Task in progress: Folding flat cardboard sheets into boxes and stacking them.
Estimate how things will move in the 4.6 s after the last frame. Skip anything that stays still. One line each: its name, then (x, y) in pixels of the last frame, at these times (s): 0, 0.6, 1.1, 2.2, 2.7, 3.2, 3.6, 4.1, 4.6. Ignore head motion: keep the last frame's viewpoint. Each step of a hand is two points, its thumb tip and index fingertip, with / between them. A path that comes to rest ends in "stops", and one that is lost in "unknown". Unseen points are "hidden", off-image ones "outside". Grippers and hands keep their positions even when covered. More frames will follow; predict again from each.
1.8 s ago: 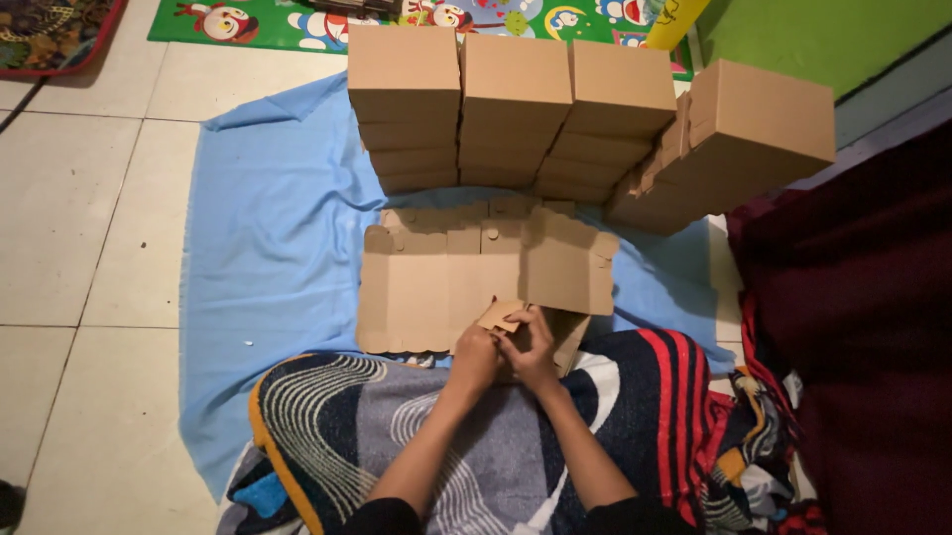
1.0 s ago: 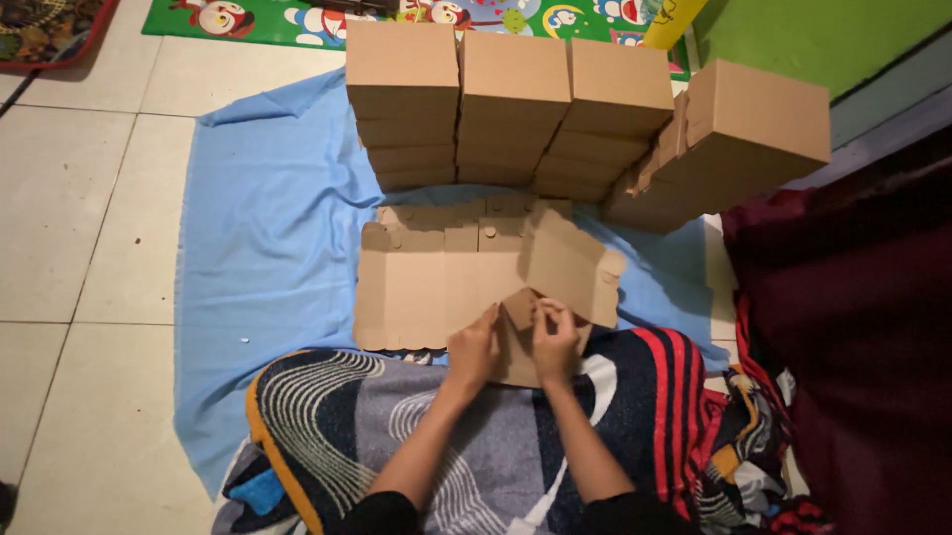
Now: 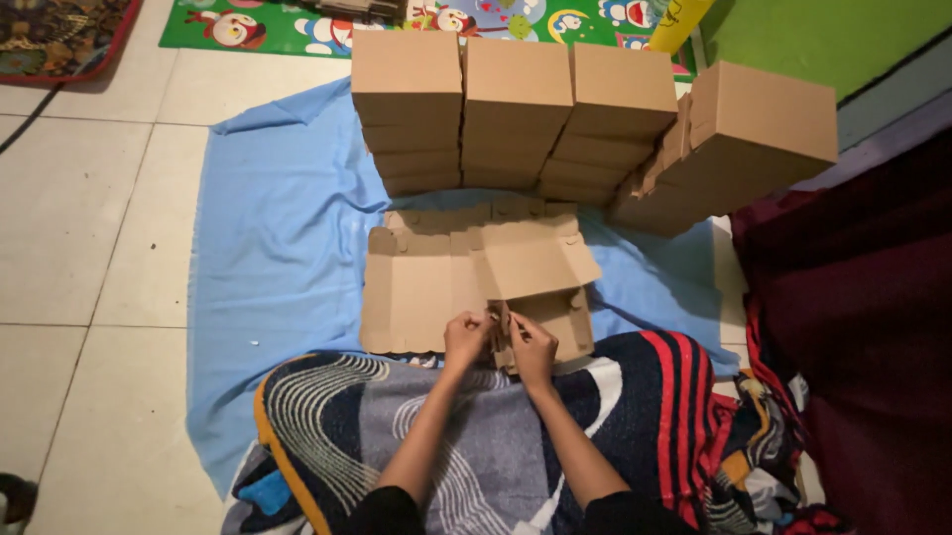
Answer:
brown cardboard box with scalloped lid: (535, 291) (537, 291) (535, 292) (533, 294) (529, 294) (533, 291) (524, 296) (507, 304) (485, 314)
left hand: (489, 320)/(484, 321) (484, 322)/(482, 321) (483, 324)/(481, 321) (493, 317)/(480, 305) (491, 320)/(486, 312) (476, 310)/(477, 304) (461, 303)/(467, 293) (454, 302)/(439, 276) (502, 368)/(500, 338)
right hand: (511, 322)/(510, 313) (505, 324)/(499, 316) (499, 328)/(501, 316) (503, 329)/(501, 319) (517, 333)/(506, 319) (594, 302)/(600, 282) (573, 297)/(571, 309) (566, 306)/(579, 296) (533, 319)/(521, 322)

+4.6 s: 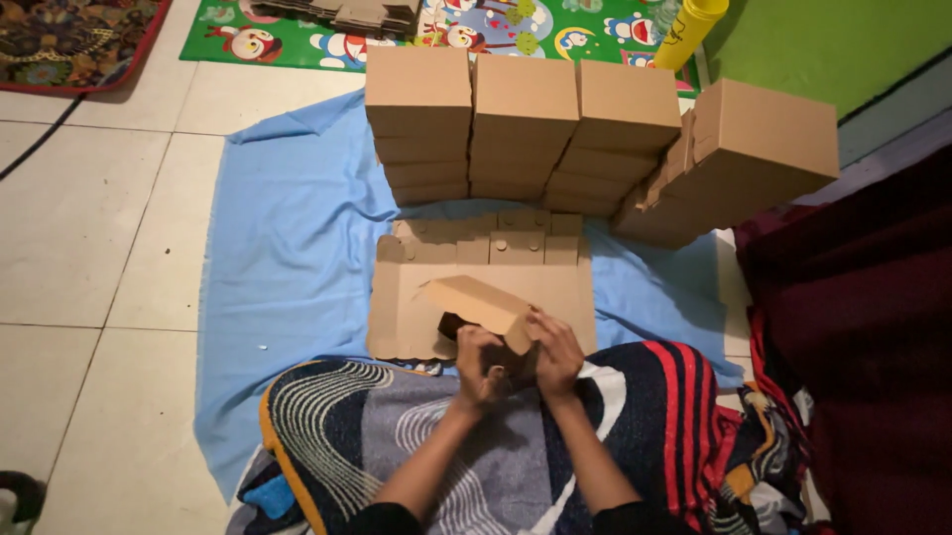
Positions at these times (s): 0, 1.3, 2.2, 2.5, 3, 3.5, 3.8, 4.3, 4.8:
left hand: (504, 373)/(503, 344) (506, 344)/(511, 336) stops
right hand: (536, 325)/(524, 328) (525, 335)/(524, 333) stops

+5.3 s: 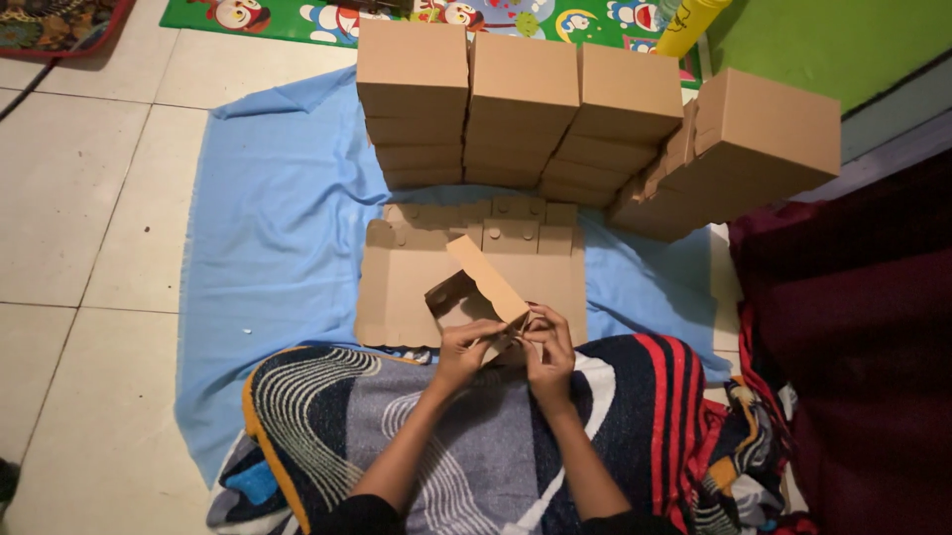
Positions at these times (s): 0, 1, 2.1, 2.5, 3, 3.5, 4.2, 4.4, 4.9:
brown cardboard box with scalloped lid: (479, 297) (485, 299) (515, 320) (529, 324) (530, 331) stops
left hand: (500, 335)/(506, 330) (503, 348)/(517, 326) (460, 308)/(476, 288) (483, 310)/(492, 305) (495, 326)/(505, 324) (495, 327)/(500, 327) (496, 336)/(500, 335) (495, 338)/(498, 335) (497, 345)/(492, 307)
right hand: (518, 333)/(522, 339) (513, 331)/(531, 332) (561, 312)/(587, 305) (497, 350)/(502, 337) (514, 336)/(521, 338) (516, 341)/(512, 338) (508, 345)/(510, 345) stops

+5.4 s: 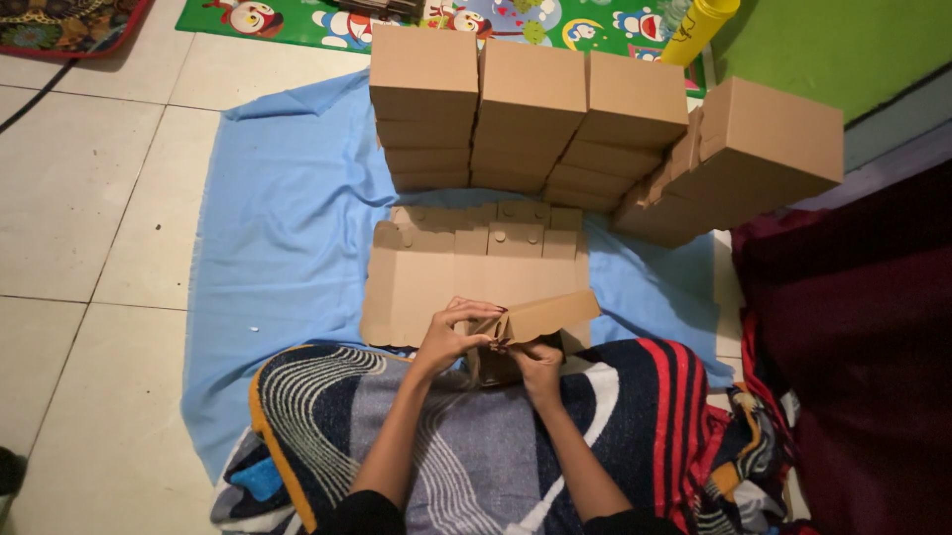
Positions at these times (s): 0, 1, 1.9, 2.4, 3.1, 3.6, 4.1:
brown cardboard box with scalloped lid: (525, 330) (521, 328) (522, 319) (516, 317) (512, 315) stops
left hand: (498, 343)/(500, 315) (496, 337)/(493, 300) (469, 310)/(482, 285) (479, 343)/(466, 286) (476, 326)/(450, 311) stops
right hand: (505, 346)/(507, 341) (506, 352)/(504, 341) (596, 297)/(575, 287) (571, 311)/(566, 308) (551, 316)/(558, 310) (548, 318)/(555, 323) (551, 320)/(556, 323)

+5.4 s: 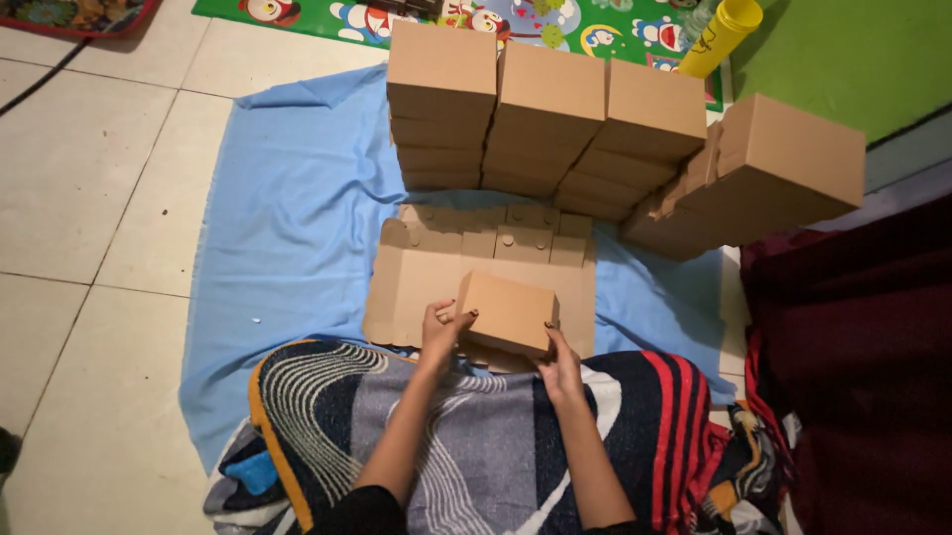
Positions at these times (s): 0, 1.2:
left hand: (472, 312)/(448, 302) (492, 309)/(463, 306)
right hand: (547, 323)/(549, 328) outside

